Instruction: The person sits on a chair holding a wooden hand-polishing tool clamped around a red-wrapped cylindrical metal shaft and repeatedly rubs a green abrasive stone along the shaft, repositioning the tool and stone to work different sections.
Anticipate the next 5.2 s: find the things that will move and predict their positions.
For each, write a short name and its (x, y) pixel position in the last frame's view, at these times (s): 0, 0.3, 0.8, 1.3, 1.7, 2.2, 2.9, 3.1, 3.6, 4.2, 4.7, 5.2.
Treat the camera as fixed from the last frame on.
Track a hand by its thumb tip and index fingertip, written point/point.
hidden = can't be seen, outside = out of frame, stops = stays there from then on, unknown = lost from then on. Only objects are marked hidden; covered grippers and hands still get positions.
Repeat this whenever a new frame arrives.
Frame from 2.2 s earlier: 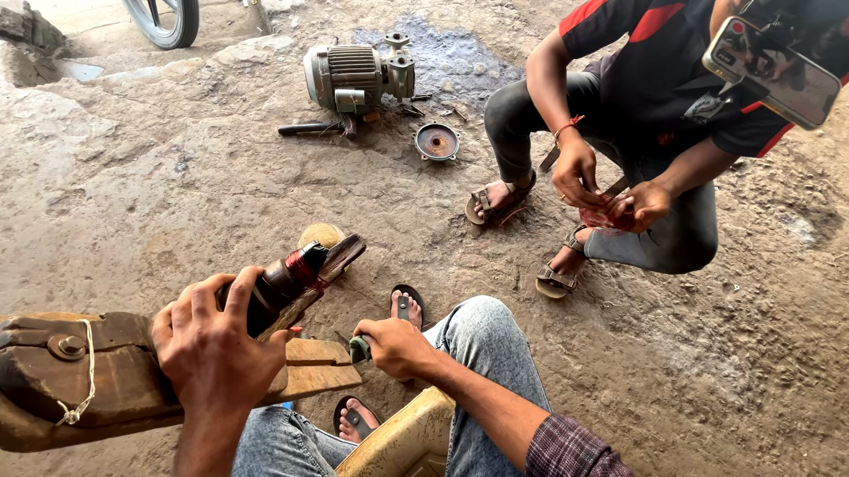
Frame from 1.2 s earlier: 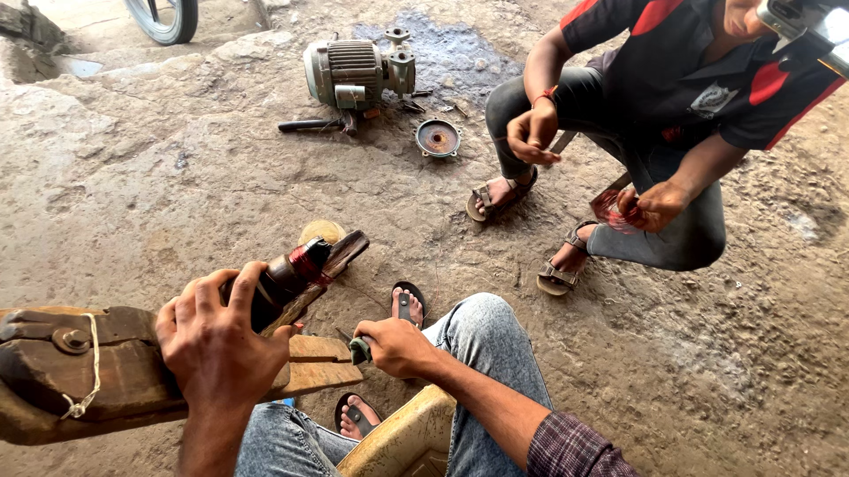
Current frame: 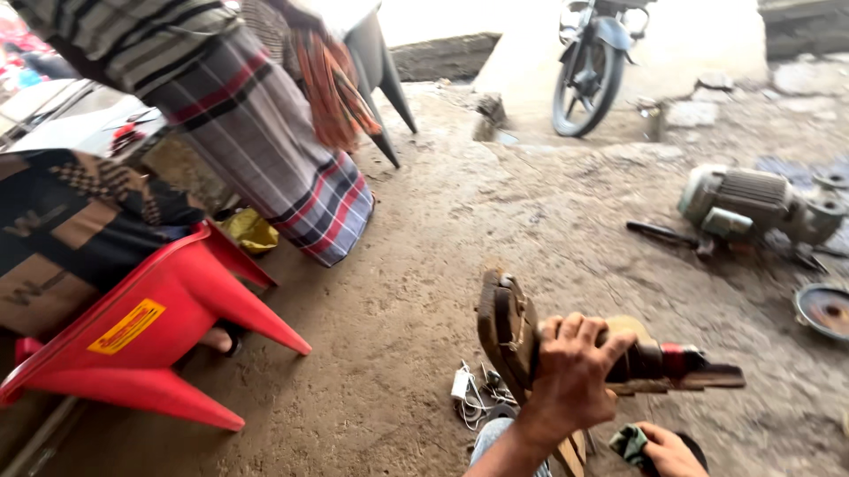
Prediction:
wooden tool with red-wrapped shaft: (564, 360) (569, 361) (585, 347) (570, 323) (563, 318) (562, 320) (553, 320) (588, 349) (598, 389) (594, 376) (590, 384) (580, 402)
small green abrasive pad: (629, 444) (624, 437) (621, 442) outside outside outside (643, 475) (649, 468) (733, 251) (753, 330) (814, 332) (688, 372)
left hand: (604, 386)/(630, 338) (610, 383)/(641, 339) (623, 376)/(654, 331) (623, 347)/(646, 301) (600, 341)/(635, 291) (610, 348)/(638, 297) (607, 359)/(634, 311) (665, 394)/(669, 353) (647, 435)/(686, 390) (650, 429)/(681, 376) (648, 436)/(687, 392) (626, 457)/(673, 415)
right hand: (613, 422)/(598, 410) (594, 419)/(573, 402) (591, 421)/(574, 403) (595, 443)/(578, 427) (587, 442)/(572, 431) (597, 456)/(581, 452) outside outside/(642, 458) (748, 262)/(722, 243) (790, 315)/(755, 313) outside/(805, 306) (688, 365)/(673, 356)

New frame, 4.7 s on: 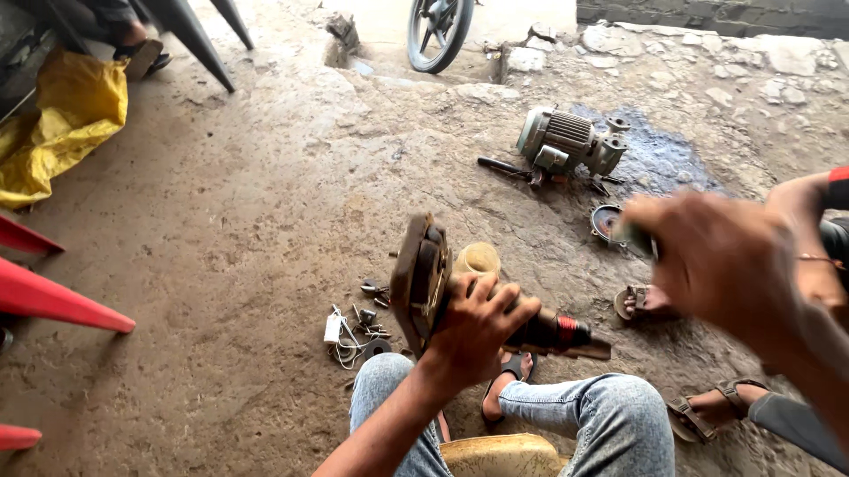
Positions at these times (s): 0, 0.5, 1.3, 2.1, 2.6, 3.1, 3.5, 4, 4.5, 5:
wooden tool with red-wrapped shaft: (462, 305) (453, 323) (431, 271) (439, 290) (453, 287) (445, 302) (448, 277) (444, 281) (456, 287) (464, 297)
small green abrasive pad: (631, 233) (533, 282) (509, 364) (535, 356) (551, 351) (547, 364) (544, 374) (512, 369) (534, 318) (559, 261)
left hand: (508, 340)/(538, 297) (491, 361)/(527, 319) (469, 297)/(498, 252) (489, 319)/(512, 282) (500, 316)/(524, 281) (498, 334)/(515, 298) (480, 306)/(504, 259) (475, 314)/(491, 265) (486, 314)/(504, 275) (506, 318)/(515, 283)
right hand: (654, 229)/(627, 212) (533, 276)/(522, 271) (515, 362)/(503, 350) (507, 317)/(494, 302) (572, 349)/(543, 347) (515, 324)/(510, 310) (564, 370)/(545, 364) (522, 371)/(506, 355) (540, 309)/(527, 300) (575, 257)/(556, 250)

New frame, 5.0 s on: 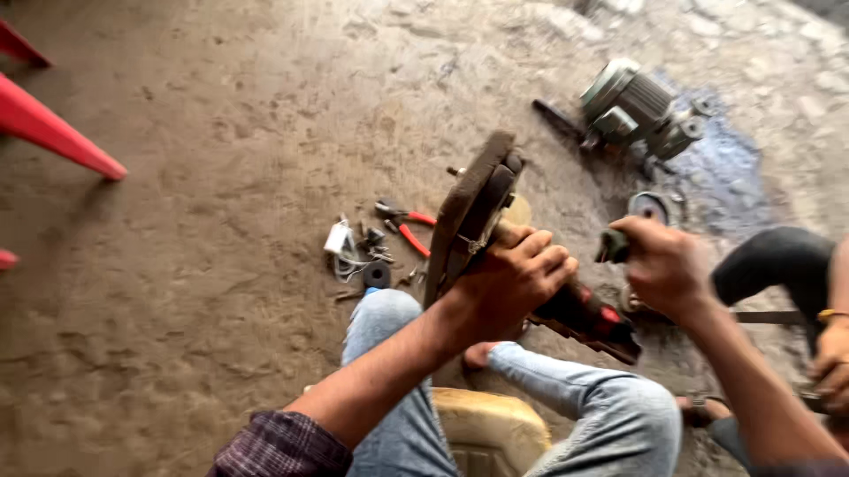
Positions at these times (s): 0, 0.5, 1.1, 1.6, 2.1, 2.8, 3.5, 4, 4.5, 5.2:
wooden tool with red-wrapped shaft: (507, 258) (520, 249) (503, 240) (511, 235) (513, 234) (511, 234) (511, 231) (503, 231) (508, 233) (491, 228)
small green abrasive pad: (613, 246) (551, 354) (543, 347) (541, 342) (534, 342) (518, 331) stops
left hand: (546, 293)/(572, 260) (539, 288)/(574, 248) (536, 288)/(580, 242) (544, 288)/(586, 238) (545, 290)/(589, 239) (550, 290)/(589, 234) (548, 293)/(591, 236) (543, 294)/(586, 236) (548, 293)/(592, 237) (534, 286)/(577, 230)
right hand: (632, 248)/(614, 233) (568, 362)/(559, 345) (551, 349)/(552, 342) (546, 346)/(549, 342) (545, 342)/(544, 335) (529, 341)/(530, 337) (524, 336)/(525, 335) stops

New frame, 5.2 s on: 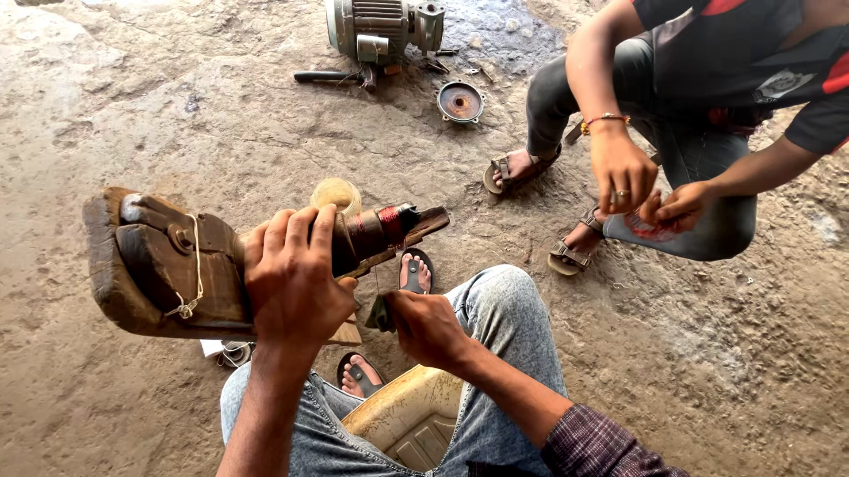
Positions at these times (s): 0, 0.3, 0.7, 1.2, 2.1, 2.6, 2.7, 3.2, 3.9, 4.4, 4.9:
wooden tool with red-wrapped shaft: (249, 265) (262, 258) (272, 251) (264, 251) (259, 265) (279, 254) (280, 252) (285, 262) (311, 266) (277, 273) (260, 278)
small green abrasive pad: (381, 314) (380, 313) (381, 312) (372, 311) (378, 311) (378, 310) (381, 308) (390, 309) (395, 248) (372, 256) (363, 258)
left hand: (344, 275)/(327, 205) (354, 272)/(340, 202) (359, 269)/(348, 200) (345, 280)/(329, 205) (347, 276)/(333, 200) (361, 270)/(353, 199) (360, 266)/(362, 198) (351, 275)/(357, 209) (404, 277)/(375, 227) (385, 278)/(363, 234) (375, 277)/(350, 237)
right hand: (391, 309)/(387, 304) (394, 311)/(388, 303) (396, 310)/(387, 298) (384, 309)/(385, 307) (391, 308)/(389, 305) (394, 308)/(393, 306) (404, 317)/(394, 305) (402, 303)/(392, 289) (407, 234)/(388, 221) (384, 254)/(372, 235) (377, 250)/(362, 236)

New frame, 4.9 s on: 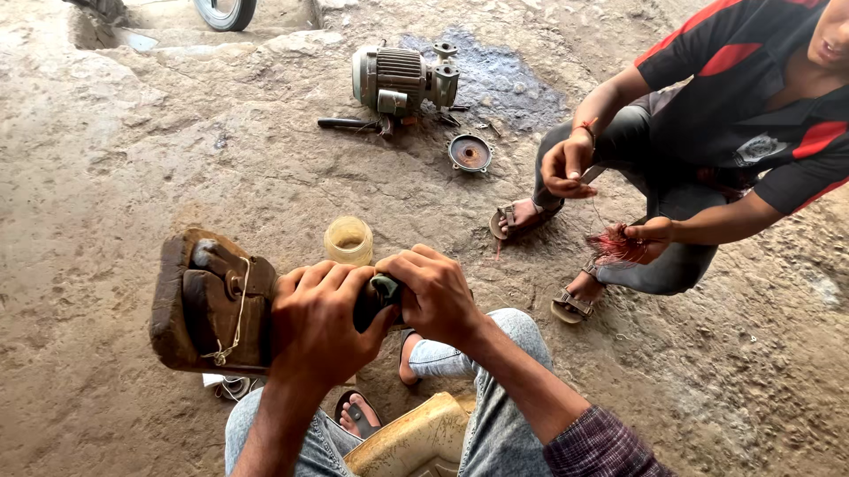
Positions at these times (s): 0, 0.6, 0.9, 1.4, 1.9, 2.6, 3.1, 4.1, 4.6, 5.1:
wooden tool with red-wrapped shaft: (285, 305) (279, 311) (276, 312) (276, 311) (280, 312) (274, 317) (271, 319) (270, 326) (260, 327) (239, 337)
small green abrasive pad: (381, 291) (377, 296) (373, 297) (375, 297) (378, 297) (375, 298) (374, 298) (392, 278) (410, 391) (435, 468)
left hand: (392, 311)/(371, 271) (387, 316)/(365, 277) (384, 317)/(362, 277) (387, 316)/(363, 277) (389, 318)/(366, 278) (385, 319)/(362, 278) (384, 317)/(367, 276) (377, 311)/(370, 293) (364, 301)/(355, 291) (347, 303)/(338, 298)
right hand: (394, 284)/(382, 271) (390, 288)/(375, 276) (388, 287)/(372, 278) (390, 288)/(372, 277) (392, 289)/(373, 278) (390, 291)/(371, 280) (387, 290)/(370, 280) (413, 280)/(393, 259) (433, 393)/(424, 393) (561, 307)/(554, 291)

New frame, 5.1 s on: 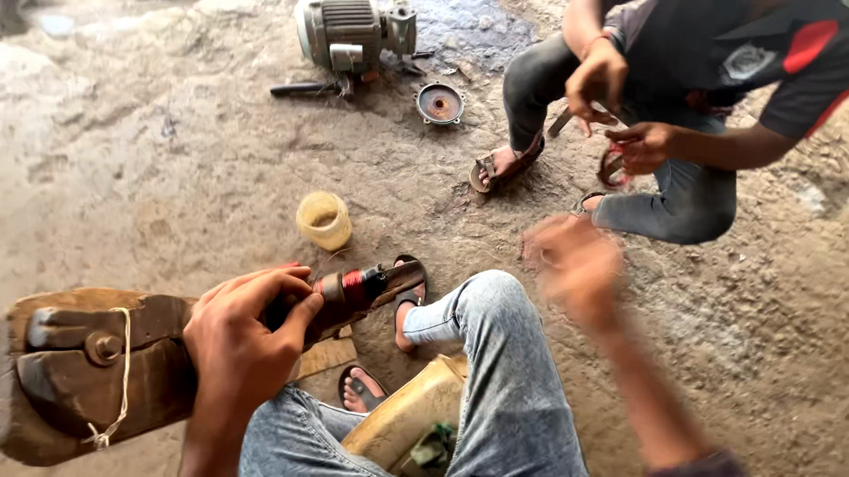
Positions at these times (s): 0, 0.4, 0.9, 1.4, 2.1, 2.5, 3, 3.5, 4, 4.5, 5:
wooden tool with red-wrapped shaft: (199, 351) (204, 332) (204, 330) (209, 332) (212, 334) (225, 336) (218, 329) (214, 327) (201, 328) (201, 329) (227, 319)
small green abrasive pad: (434, 447) (434, 447) (434, 447) (434, 447) (434, 447) (434, 447) hidden hidden hidden (383, 409) (442, 365)
left hand: (314, 295)/(305, 291) (318, 284)/(308, 280) (317, 288)/(306, 285) (318, 288)/(307, 284) (321, 290)/(311, 285) (334, 285)/(322, 280) (329, 276)/(316, 269) (327, 274)/(314, 267) (315, 275)/(305, 270) (316, 276)/(305, 269) (328, 270)/(318, 265)
right hand: (546, 262)/(537, 246) (584, 168)/(607, 164) (644, 188)/(639, 186) (720, 209)/(728, 183) (728, 219)/(738, 211) (622, 259)/(613, 252) (427, 452)/(422, 440) (423, 459)/(423, 452) (416, 455)/(421, 448) (401, 414)/(390, 398) (461, 378)/(430, 352)

